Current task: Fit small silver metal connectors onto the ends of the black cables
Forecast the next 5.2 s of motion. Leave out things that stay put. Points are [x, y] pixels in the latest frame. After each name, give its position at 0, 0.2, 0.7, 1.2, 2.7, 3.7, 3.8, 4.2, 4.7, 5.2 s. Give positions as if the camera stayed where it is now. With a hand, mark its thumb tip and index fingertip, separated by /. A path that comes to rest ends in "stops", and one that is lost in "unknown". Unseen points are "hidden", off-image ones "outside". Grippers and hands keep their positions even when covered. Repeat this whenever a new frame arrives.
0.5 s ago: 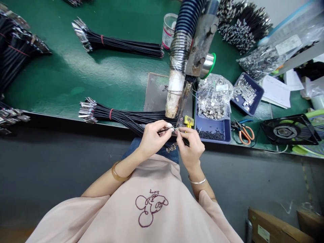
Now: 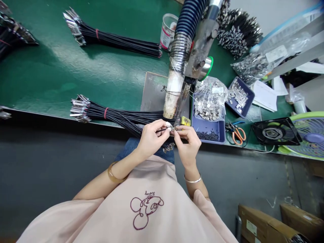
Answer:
left hand: [169, 129]/[171, 130] [169, 128]/[171, 130] [168, 131]/[170, 132] [167, 134]/[169, 137] [167, 135]/[166, 136] [168, 133]/[169, 136] [169, 132]/[169, 136] stops
right hand: [176, 132]/[175, 134] [176, 131]/[175, 133] [178, 133]/[177, 136] [177, 135]/[176, 136] [177, 134]/[175, 136] [201, 137]/[202, 133] [194, 136]/[195, 135] [177, 133]/[178, 136] [177, 132]/[178, 134] [178, 135]/[178, 138]

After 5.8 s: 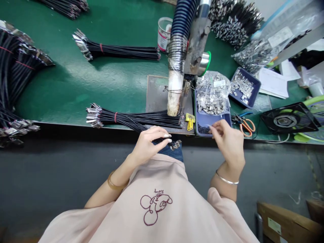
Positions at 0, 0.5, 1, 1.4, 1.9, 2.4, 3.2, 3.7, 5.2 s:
small silver metal connector: hidden hidden hidden [184, 129] [179, 131] [185, 128] [182, 129] [179, 129] [179, 124]
left hand: [169, 139]/[171, 139] [166, 117]/[167, 118] [176, 136]/[177, 137] [178, 132]/[175, 137] [178, 133]/[174, 140] [174, 136]/[173, 138] [178, 134]/[174, 137] [176, 132]/[173, 133] [178, 126]/[176, 130]
right hand: [210, 126]/[211, 127] [206, 120]/[207, 122] [206, 122]/[209, 126] [186, 131]/[186, 132] [181, 133]/[179, 133] [190, 132]/[186, 132] [187, 131]/[188, 132] [184, 134]/[184, 134] [183, 131]/[181, 134]

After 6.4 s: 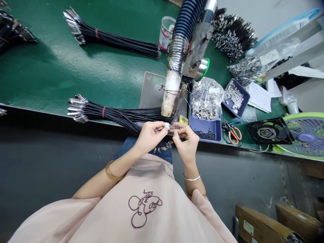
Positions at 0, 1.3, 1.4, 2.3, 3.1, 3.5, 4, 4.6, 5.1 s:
small silver metal connector: [172, 128] [172, 127] [172, 127] [171, 128] [171, 128] [174, 133] [169, 133] [175, 142] [172, 130]
left hand: [169, 128]/[170, 133] [169, 129]/[172, 130] [169, 129]/[172, 129] [169, 130]/[170, 131] [167, 130]/[169, 132] [168, 134]/[168, 138] [165, 134]/[160, 144] [172, 143]/[168, 149] [167, 135]/[167, 137]
right hand: [175, 132]/[175, 136] [175, 131]/[173, 134] [175, 131]/[173, 134] [175, 132]/[173, 135] [174, 133]/[172, 135] [176, 129]/[177, 132] [169, 138]/[166, 137] [203, 131]/[202, 134] [197, 127]/[198, 129]

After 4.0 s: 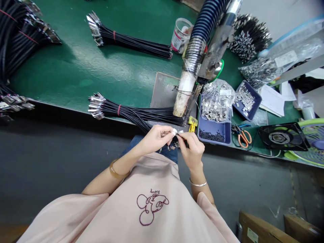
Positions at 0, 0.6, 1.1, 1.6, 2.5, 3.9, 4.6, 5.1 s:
small silver metal connector: [180, 133] [186, 142] [182, 130] [182, 131] [181, 136] [184, 128] [183, 140] hidden
left hand: [176, 134]/[171, 143] [183, 142]/[179, 148] [178, 135]/[177, 137] [179, 135]/[176, 136] [178, 136]/[177, 138] [179, 128]/[177, 132] [177, 140]/[178, 144] [169, 119]/[170, 123]
right hand: [179, 137]/[177, 136] [214, 132]/[212, 135] [207, 128]/[208, 130] [186, 132]/[185, 132] [184, 134]/[183, 137] [186, 131]/[185, 133] [200, 143]/[201, 142] [213, 116]/[213, 119]

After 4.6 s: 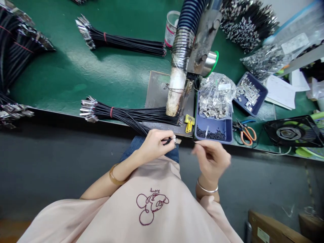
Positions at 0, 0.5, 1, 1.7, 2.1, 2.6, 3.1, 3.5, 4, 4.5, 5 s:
black cable: hidden [131, 116] [129, 116] [130, 122] stops
small silver metal connector: hidden [210, 113] [198, 119] [178, 129] [177, 130] [183, 130] [177, 127] stops
left hand: [171, 140]/[172, 145] [163, 119]/[165, 123] [162, 122]/[164, 123] [174, 132]/[173, 134] [175, 134]/[174, 136] [172, 132]/[172, 134] [174, 129]/[173, 133] [174, 127]/[173, 131] [175, 129]/[174, 132] [174, 130]/[178, 131] [174, 127]/[176, 128]
right hand: [194, 143]/[195, 142] [211, 113]/[212, 117] [207, 124]/[210, 127] [180, 132]/[178, 133] [178, 133]/[177, 135] [184, 135]/[184, 135] [180, 133]/[180, 136] [180, 133]/[177, 135] [179, 135]/[176, 137] [180, 132]/[179, 134] [180, 131]/[178, 134]

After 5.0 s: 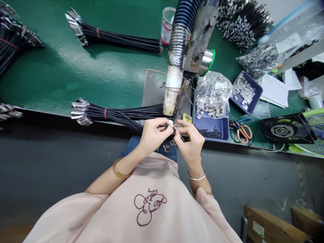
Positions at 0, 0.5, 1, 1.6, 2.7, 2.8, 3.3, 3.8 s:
black cable: [127, 121] [126, 121] [126, 121] [124, 121] [126, 122] [126, 124] [134, 123] [131, 120]
small silver metal connector: [175, 126] [175, 126] [176, 128] [174, 129] [174, 128] [174, 129] [174, 134] [174, 136]
left hand: [172, 127]/[174, 127] [171, 129]/[174, 131] [172, 130]/[174, 131] [172, 130]/[172, 129] [171, 130]/[172, 130] [170, 131]/[171, 132] [168, 136]/[168, 142] [169, 136]/[169, 141]
right hand: [178, 130]/[176, 134] [177, 130]/[176, 133] [178, 133]/[176, 135] [176, 131]/[176, 133] [175, 133]/[174, 136] [176, 134]/[176, 136] [174, 135]/[177, 136] [176, 135]/[176, 139]

